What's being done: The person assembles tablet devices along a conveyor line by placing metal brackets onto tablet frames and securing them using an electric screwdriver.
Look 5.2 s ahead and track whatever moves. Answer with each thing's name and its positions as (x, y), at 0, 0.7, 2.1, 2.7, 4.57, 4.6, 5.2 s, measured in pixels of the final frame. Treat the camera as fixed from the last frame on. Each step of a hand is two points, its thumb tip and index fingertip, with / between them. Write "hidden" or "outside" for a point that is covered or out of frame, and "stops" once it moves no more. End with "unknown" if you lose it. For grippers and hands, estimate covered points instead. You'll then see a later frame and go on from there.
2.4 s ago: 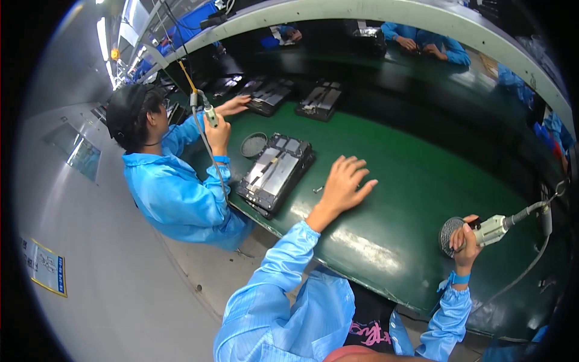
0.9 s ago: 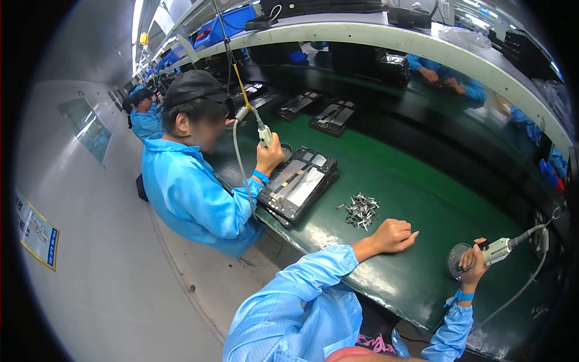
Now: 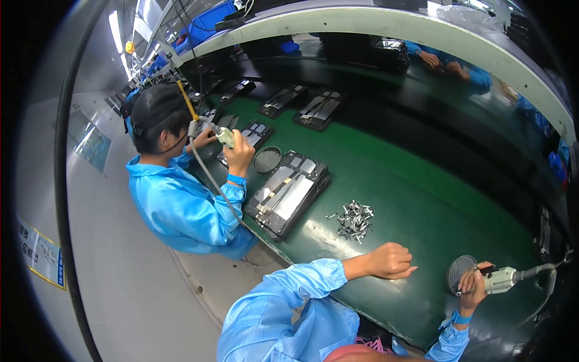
white electric screwdriver: (496, 281) (491, 287) (497, 273) (495, 278) (469, 281) stops
left hand: (414, 268)/(397, 268) (411, 272)/(395, 272) (406, 251)/(390, 257) (399, 253)/(383, 259) (433, 285)/(435, 280) stops
right hand: (481, 274)/(482, 262) (475, 278)/(479, 271) (479, 263)/(477, 257) (479, 267)/(477, 255) (464, 275)/(463, 273) (464, 274)/(462, 273) (461, 273)/(468, 263)

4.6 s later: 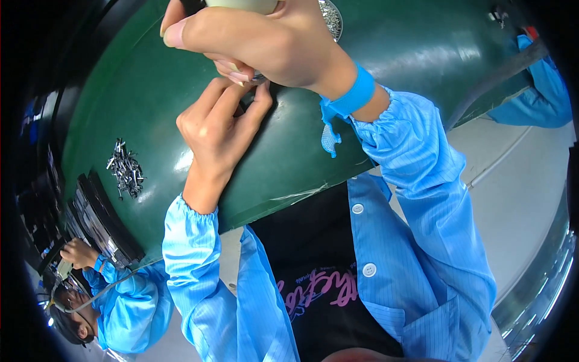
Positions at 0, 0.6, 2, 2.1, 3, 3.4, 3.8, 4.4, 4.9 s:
white electric screwdriver: (241, 5) (261, 5) outside outside outside outside outside outside outside
black tablet frame with silver panel: hidden hidden hidden hidden outside outside (157, 99) (218, 133) (218, 133)
small metal bracket: hidden hidden hidden hidden hidden hidden hidden (123, 190) (121, 114)
left hand: (263, 87)/(252, 82) (264, 90)/(254, 83) (269, 108)/(248, 87) (257, 110)/(242, 94) outside unknown
right hand: (186, 22)/(180, 29) (185, 32)/(171, 6) (191, 35)/(186, 29) (195, 37)/(191, 28) outside (247, 2)/outside outside outside outside

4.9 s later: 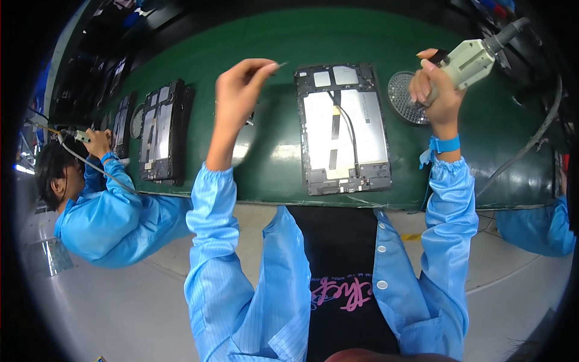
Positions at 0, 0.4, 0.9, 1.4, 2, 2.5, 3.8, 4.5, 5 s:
white electric screwdriver: (464, 66) (464, 67) (461, 67) (452, 51) outside (297, 8) (294, 8) (301, 10) outside
small metal bracket: (281, 65) (296, 70) (300, 68) (299, 71) (307, 84) (303, 84) (304, 82) (304, 84) hidden
left hand: (274, 67)/(272, 65) (295, 66)/(294, 69) (296, 67)/(297, 62) (297, 71)/(301, 72) (302, 80)/(304, 85) (298, 81)/(305, 84) (298, 81)/(305, 83) (298, 83)/(305, 87) (349, 215)/(340, 168)
right hand: (428, 63)/(422, 55) (425, 65)/(420, 57) (422, 65)/(416, 58) (412, 55)/(407, 47) (291, 12)/(290, 17) (274, 28)/(271, 34) (272, 28)/(278, 40) (270, 35)/(275, 42) (296, 0)/outside

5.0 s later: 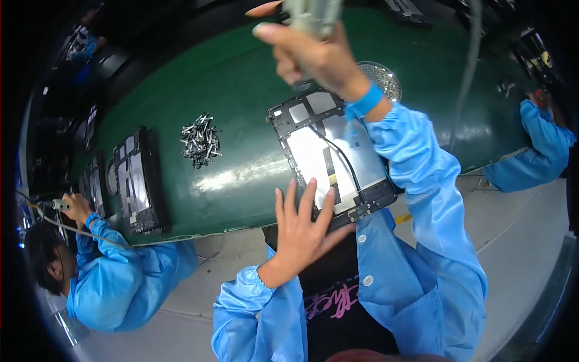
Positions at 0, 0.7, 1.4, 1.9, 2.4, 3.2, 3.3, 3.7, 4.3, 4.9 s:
white electric screwdriver: (312, 16) (463, 44) (434, 49) (432, 50) (425, 47) (419, 51) (409, 48) (391, 40) (443, 45) (447, 57)
black tablet frame with silver panel: (331, 156) (273, 12) (243, 10) stops
black tablet frame with silver panel: (405, 11) (405, 11) (405, 11) (405, 11) (405, 11) (405, 11) (405, 11) outside (295, 72) (325, 147)
left hand: (349, 230)/(333, 192) (260, 41)/(248, 25) (284, 92)/(282, 85) (286, 92)/(283, 85) (292, 95)/(289, 87) (340, 5)/(322, 3) outside/(321, 3) outside (254, 101)/(239, 78) (216, 173)/(211, 166)
right hand: (263, 32)/(252, 22) (433, 39)/(420, 31) (401, 50)/(391, 50) (396, 51)/(392, 53) (389, 51)/(385, 52) (391, 54)/(385, 45) (384, 53)/(381, 47) (373, 50)/(370, 41) (411, 49)/(407, 43) (417, 56)/(405, 44)

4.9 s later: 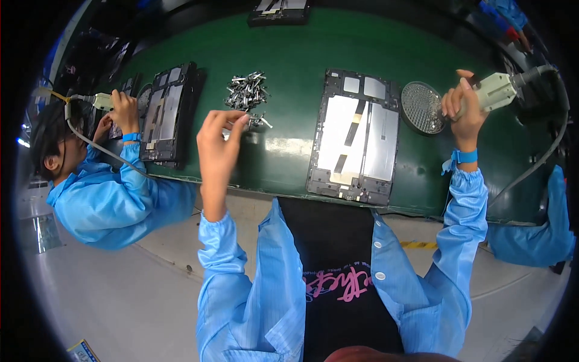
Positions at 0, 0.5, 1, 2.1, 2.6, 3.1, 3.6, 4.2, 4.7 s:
white electric screwdriver: (491, 93) (491, 91) (490, 91) (481, 81) (362, 12) (357, 21) (347, 34) (339, 35) (387, 5)
black tablet frame with silver panel: (355, 136) (355, 136) (355, 136) (364, 152) (362, 155) (362, 155) (362, 155) (362, 155) (349, 128)
small metal bracket: hidden (243, 107) (308, 65) (331, 85) (332, 86) (333, 86) (333, 87) hidden hidden
left hand: (246, 120)/(243, 112) (239, 110)/(239, 107) (301, 63)/(306, 59) (327, 84)/(328, 84) (327, 86)/(332, 87) (328, 87)/(332, 86) (325, 86)/(330, 85) (300, 69)/(300, 67) (347, 195)/(338, 148)
right hand: (465, 83)/(458, 69) (464, 82)/(456, 69) (459, 81)/(454, 70) (448, 74)/(439, 67) (320, 27)/(314, 34) (322, 35)/(313, 36) (306, 33)/(317, 47) (301, 41)/(303, 46) (336, 14)/(335, 15)

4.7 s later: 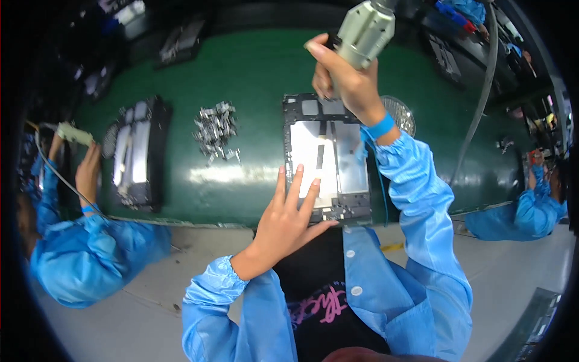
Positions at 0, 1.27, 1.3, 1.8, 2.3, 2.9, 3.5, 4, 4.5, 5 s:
white electric screwdriver: (364, 36) (458, 105) (458, 105) (454, 105) (452, 104) (453, 106) (439, 101) (432, 107) (427, 106) (453, 102)
black tablet frame with silver panel: (327, 160) (276, 31) stops
black tablet frame with silver panel: (445, 57) (445, 57) (445, 57) (445, 57) (445, 57) (445, 57) (445, 57) (445, 57) (417, 47) (324, 82)
left hand: (331, 223)/(317, 181) (323, 120)/(321, 116) (323, 119)/(321, 116) (323, 120)/(320, 117) (325, 121)/(321, 118) (328, 122)/(324, 119) (321, 121)/(317, 120) (376, 52)/(366, 42) (404, 50)/(385, 44) (291, 67)/(265, 45)
right hand: (313, 48)/(310, 48) (426, 100)/(421, 100) (427, 100)/(422, 100) (423, 102)/(418, 101) (420, 101)/(417, 101) (424, 101)/(417, 89) (411, 100)/(409, 99) (412, 110)/(409, 108) (410, 106)/(412, 96) (423, 98)/(420, 89)

